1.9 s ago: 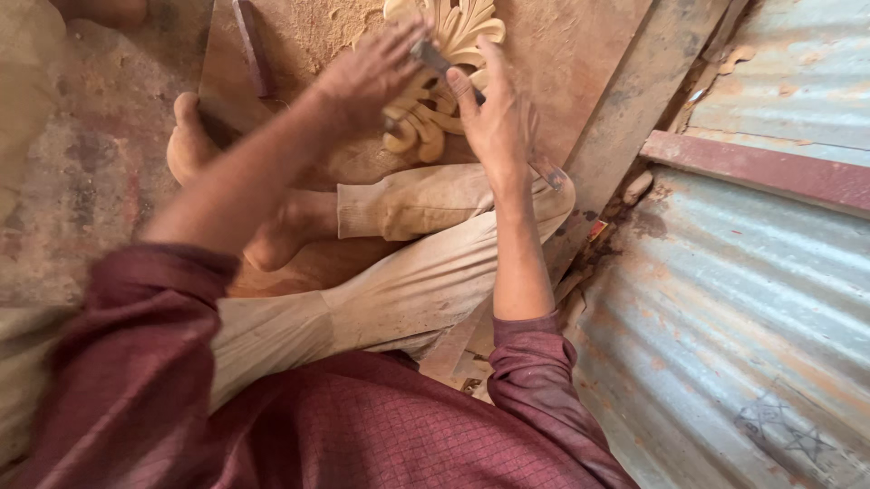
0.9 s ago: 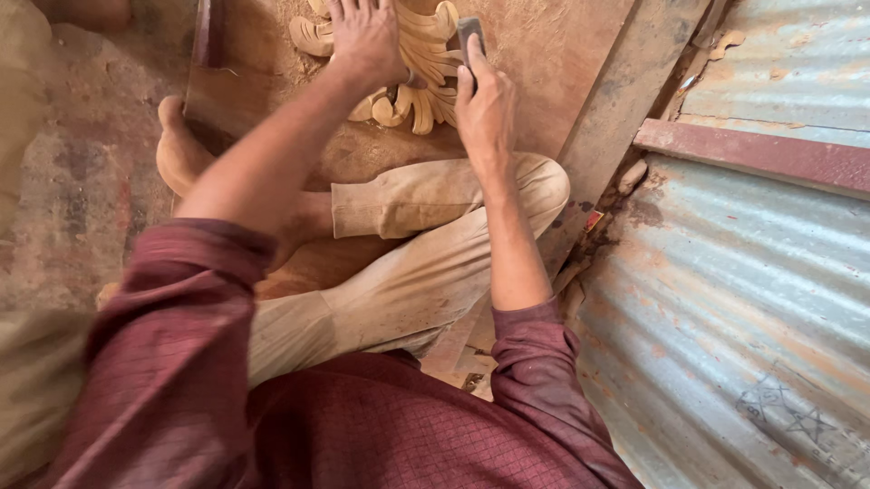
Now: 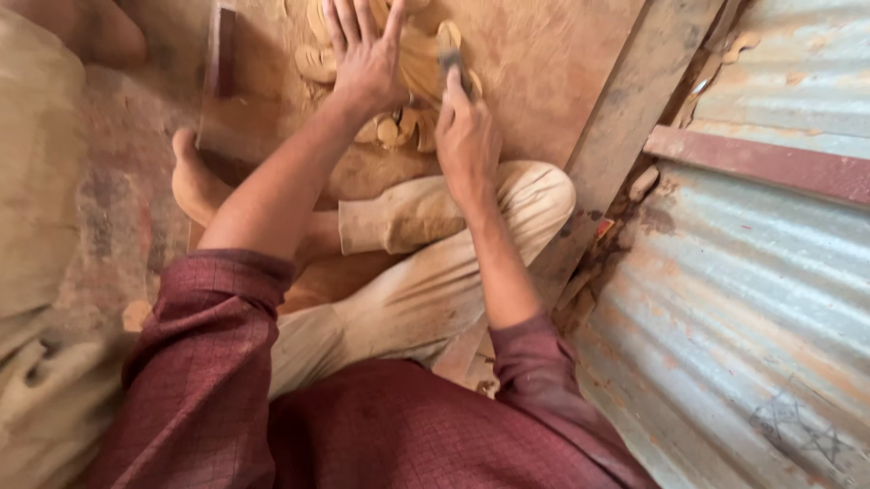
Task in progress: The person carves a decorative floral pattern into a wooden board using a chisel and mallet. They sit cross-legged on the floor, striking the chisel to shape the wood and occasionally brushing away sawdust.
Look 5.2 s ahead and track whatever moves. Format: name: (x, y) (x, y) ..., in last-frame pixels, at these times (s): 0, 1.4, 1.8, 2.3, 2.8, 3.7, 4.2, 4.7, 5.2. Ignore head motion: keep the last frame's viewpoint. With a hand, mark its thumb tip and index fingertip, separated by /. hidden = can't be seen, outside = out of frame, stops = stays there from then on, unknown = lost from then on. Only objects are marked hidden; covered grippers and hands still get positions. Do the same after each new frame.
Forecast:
flat metal scraper blade: (455, 71) (458, 64) (459, 62) (457, 62) (457, 55) (454, 52) stops
left hand: (416, 99)/outside (431, 89)/outside (417, 99)/outside (414, 94)/outside (414, 93)/outside (419, 88)/outside (402, 72)/outside (406, 91)/outside (414, 88)/outside

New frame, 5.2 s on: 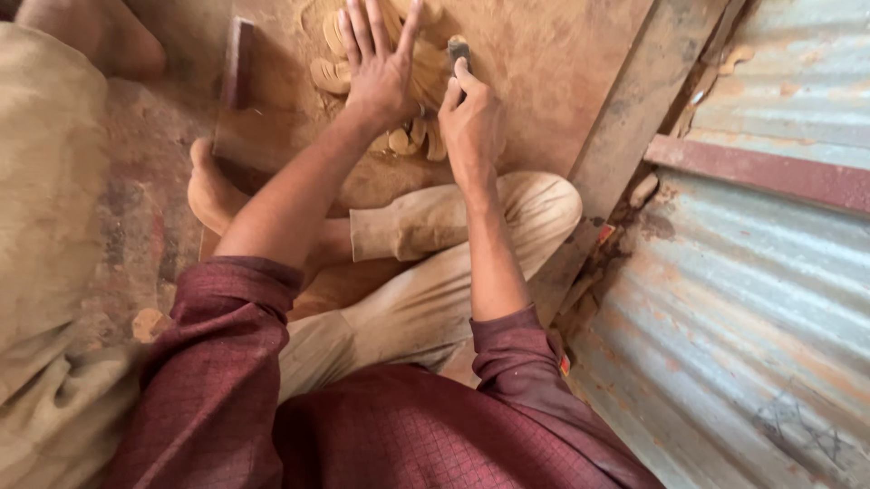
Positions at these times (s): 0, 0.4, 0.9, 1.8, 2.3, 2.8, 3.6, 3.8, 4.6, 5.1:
right hand: (454, 84)/(460, 67) (453, 79)/(457, 65) (457, 73)/(460, 58) (456, 81)/(460, 62) (451, 88)/(458, 69) (457, 68)/(458, 78) (455, 74)/(458, 86) (454, 79)/(461, 61) (454, 68)/(455, 63) (457, 65)/(459, 60)

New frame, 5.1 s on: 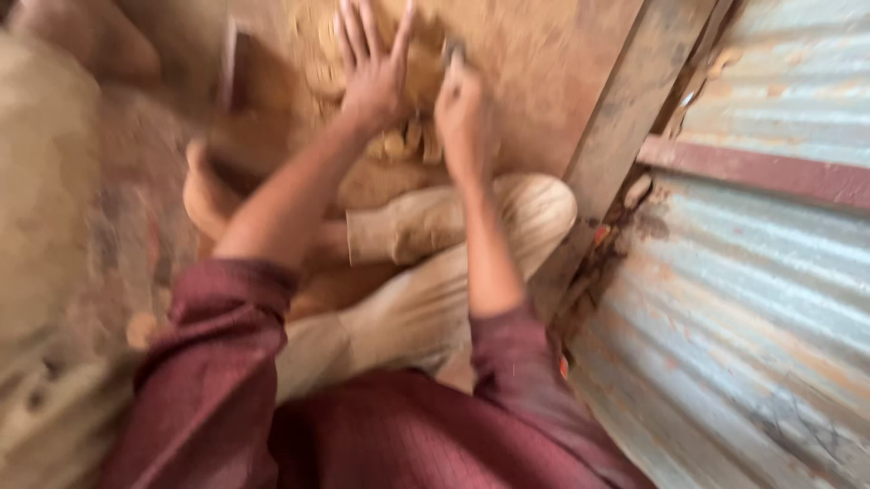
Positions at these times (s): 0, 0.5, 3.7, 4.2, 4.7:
flat metal scraper blade: (453, 54) (468, 36) hidden hidden hidden
left hand: (427, 102)/outside (397, 84)/outside (414, 92)/outside stops
right hand: (451, 71)/(453, 66) (469, 47)/(474, 33) unknown

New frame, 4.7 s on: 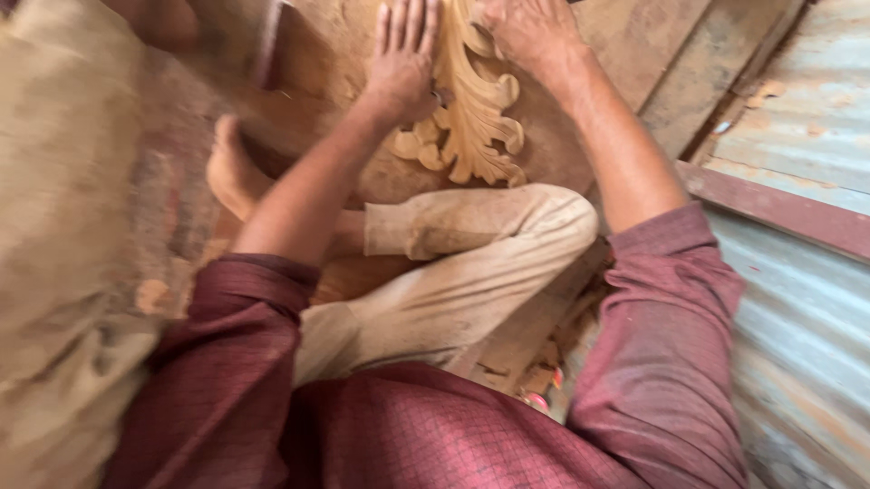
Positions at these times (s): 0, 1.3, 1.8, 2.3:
carved wooden floral ornament: (459, 92) (464, 91) (418, 32) (425, 31)
left hand: (455, 90)/outside (465, 78)/(448, 28) (446, 82)/(476, 63) outside
right hand: (499, 9)/(493, 19) (559, 94)/(576, 78) stops

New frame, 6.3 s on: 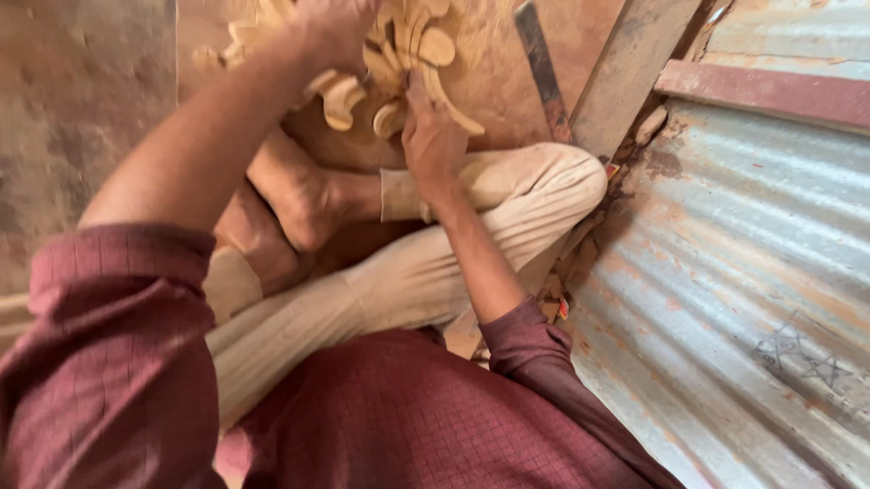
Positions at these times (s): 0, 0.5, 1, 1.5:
right hand: (417, 88)/(418, 59) (419, 75)/(418, 63) (413, 66)/(414, 4) (395, 99)/(408, 26)

